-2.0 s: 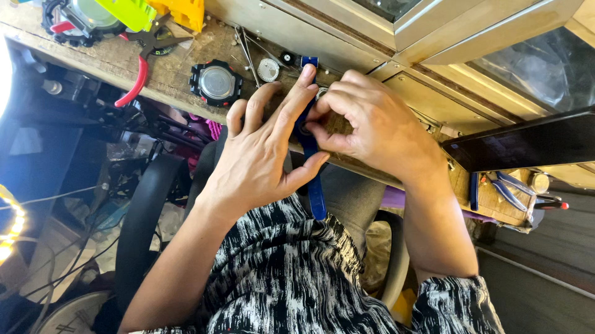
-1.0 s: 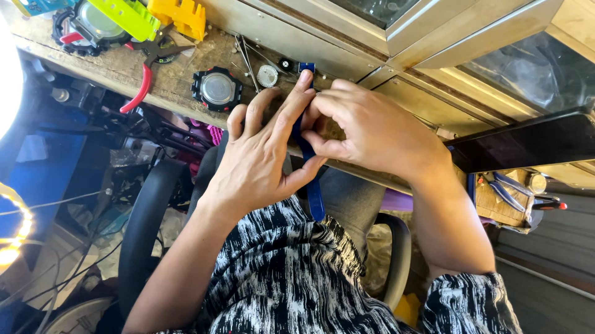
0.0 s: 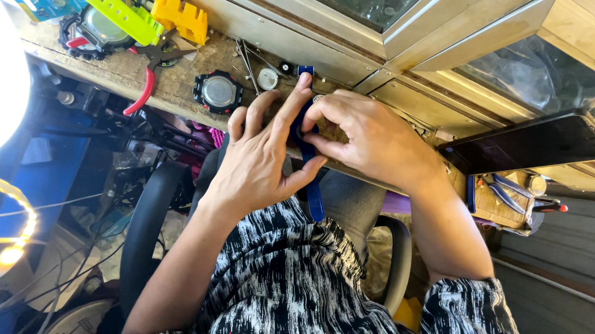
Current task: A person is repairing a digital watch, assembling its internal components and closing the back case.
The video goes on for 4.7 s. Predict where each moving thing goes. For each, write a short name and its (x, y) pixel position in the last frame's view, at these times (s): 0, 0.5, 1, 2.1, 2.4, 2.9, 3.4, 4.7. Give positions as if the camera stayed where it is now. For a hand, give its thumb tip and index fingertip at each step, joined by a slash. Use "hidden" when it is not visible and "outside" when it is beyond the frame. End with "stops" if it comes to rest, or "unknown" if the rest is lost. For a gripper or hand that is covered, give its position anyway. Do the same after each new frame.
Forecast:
blue wristwatch: (303, 133) (306, 130) (314, 134) (328, 159) (343, 159) (349, 167) (348, 162) (356, 219)
small dark watch movement: hidden (353, 113) (361, 130) (352, 151) (348, 161) (345, 168) hidden (345, 217)
left hand: (322, 157)/(306, 91) (326, 157)/(309, 92) (328, 152)/(315, 98) (347, 173)/(325, 89) (355, 183)/(317, 94) (368, 195)/(324, 99) (367, 199)/(310, 100) (299, 182)/(342, 199)
right hand: (306, 142)/(310, 132) (354, 118)/(365, 107) (363, 137)/(376, 124) (354, 159)/(371, 145) (348, 169)/(367, 159) (354, 175)/(356, 163) (353, 180)/(360, 158) (412, 211)/(391, 209)

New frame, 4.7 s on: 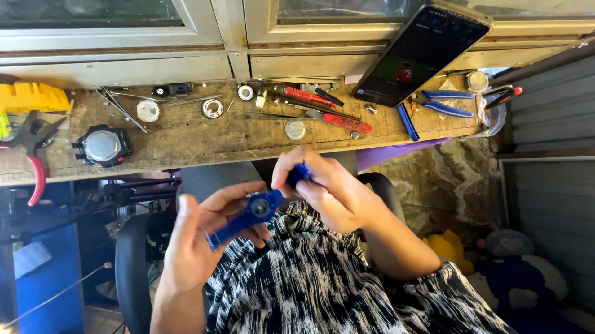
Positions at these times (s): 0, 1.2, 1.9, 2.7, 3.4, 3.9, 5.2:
blue wristwatch: (260, 207) (215, 207) (199, 211) (200, 214) (207, 215) (210, 214) (223, 219)
small dark watch movement: (260, 207) hidden (201, 210) (202, 213) hidden hidden hidden
left hand: (186, 197)/(259, 188) (208, 207)/(227, 181) (189, 216)/(207, 177) (192, 217)/(209, 179) (199, 218)/(214, 180) (205, 215)/(221, 186) (219, 222)/(235, 187)
right hand: (304, 177)/(282, 184) (267, 128)/(266, 126) (244, 193)/(250, 187) (235, 204)/(246, 202) (237, 207)/(241, 192) (246, 199)/(247, 193) (258, 209)/(256, 200)

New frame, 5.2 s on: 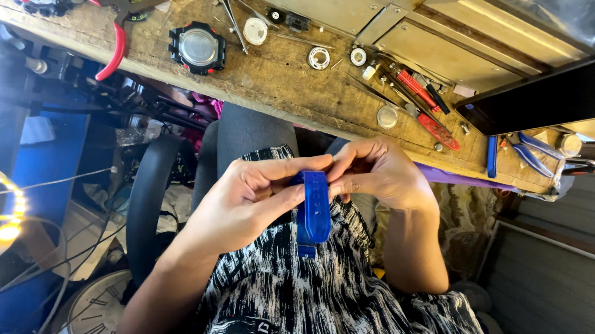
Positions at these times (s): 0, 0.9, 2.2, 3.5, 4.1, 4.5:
blue wristwatch: (311, 188) (303, 171) (268, 143) (274, 144) (289, 151) (294, 154)
white plastic spacer ring: (319, 58) (319, 58) (316, 58) (345, 85) (294, 144) (291, 154)
left hand: (311, 191)/(331, 160) (298, 176)/(315, 139) (277, 167)/(282, 114) (279, 164)/(286, 113) (291, 174)/(292, 116) (291, 173)/(296, 119)
right hand: (331, 189)/(331, 179) (323, 171)/(320, 164) (314, 68)/(318, 61) (354, 87)/(340, 84) (304, 164)/(275, 152) (299, 161)/(285, 138)

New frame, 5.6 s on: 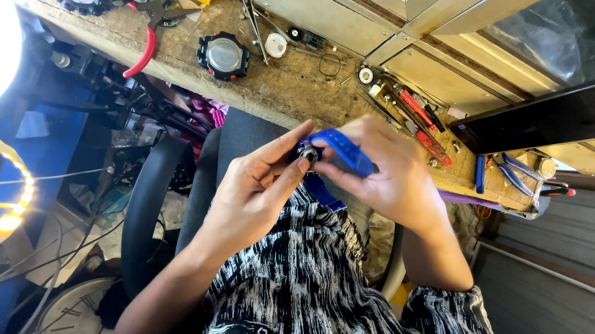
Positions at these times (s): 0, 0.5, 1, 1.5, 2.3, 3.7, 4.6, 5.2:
blue wristwatch: (311, 155) (308, 157) (305, 158) (307, 158) (305, 163) (321, 93) stops
white plastic spacer ring: (309, 154) (306, 157) hidden hidden hidden (321, 93) (322, 94) hidden
thin black gasket ring: (329, 65) (329, 65) (329, 65) (329, 65) (329, 65) (331, 67) (325, 96) hidden
left hand: (308, 166)/(315, 124) (302, 169)/(294, 111) (299, 168)/(295, 111) (299, 170)/(293, 111) (305, 169)/(291, 108) (324, 109)/(325, 75) (321, 112)/(321, 65) (326, 109)/(321, 65)
right hand: (316, 169)/(323, 144) (309, 167)/(310, 142) (307, 160)/(310, 140) (308, 158)/(312, 139) (312, 167)/(312, 145) (339, 63)/(340, 58) (336, 92)/(338, 91) (334, 95)/(341, 95)

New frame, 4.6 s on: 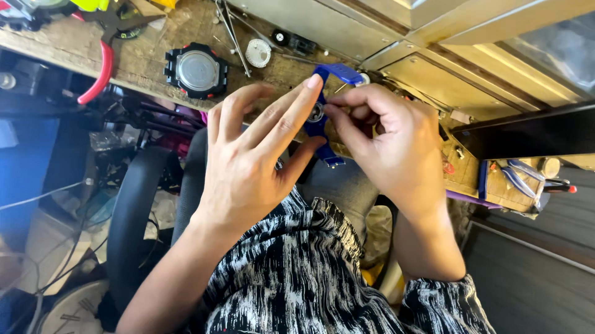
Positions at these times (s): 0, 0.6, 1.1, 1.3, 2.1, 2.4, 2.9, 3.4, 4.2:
right hand: (331, 109)/(333, 108) (328, 109)/(337, 110) (326, 108)/(334, 108) (324, 107)/(332, 106) (329, 104)/(329, 99) (337, 101)/(331, 94) (339, 117)/(327, 106) (338, 116)/(327, 109) (412, 133)/(407, 121)

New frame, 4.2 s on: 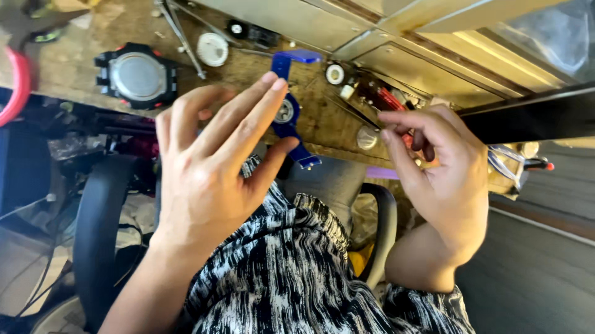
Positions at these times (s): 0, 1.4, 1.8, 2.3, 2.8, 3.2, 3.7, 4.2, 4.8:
blue wristwatch: (284, 111) (291, 115) (291, 119) (298, 128) (293, 125) (297, 124) (308, 126) (296, 127) (292, 128)
white plastic spacer ring: (284, 111) (291, 115) (291, 119) (292, 122) (293, 125) (297, 124) (308, 126) (296, 127) (292, 128)
round metal case back: (367, 137) (374, 148) (371, 141) (368, 132) (364, 127) (385, 136) (398, 136) (387, 121) (366, 103)
left hand: (294, 133)/(280, 85) (296, 135)/(288, 85) (297, 142)/(286, 84) (315, 145)/(308, 99) (322, 149)/(296, 74) (323, 142)/(309, 82) (316, 134)/(303, 113) (333, 152)/(297, 81) (329, 159)/(292, 66)
right hand: (389, 130)/(382, 118) (364, 163)/(376, 135) (370, 172)/(370, 153) (379, 137)/(377, 122) (375, 139)/(370, 107) (382, 140)/(390, 150) (392, 148)/(401, 159) (398, 126)/(396, 127) (380, 123)/(374, 106)

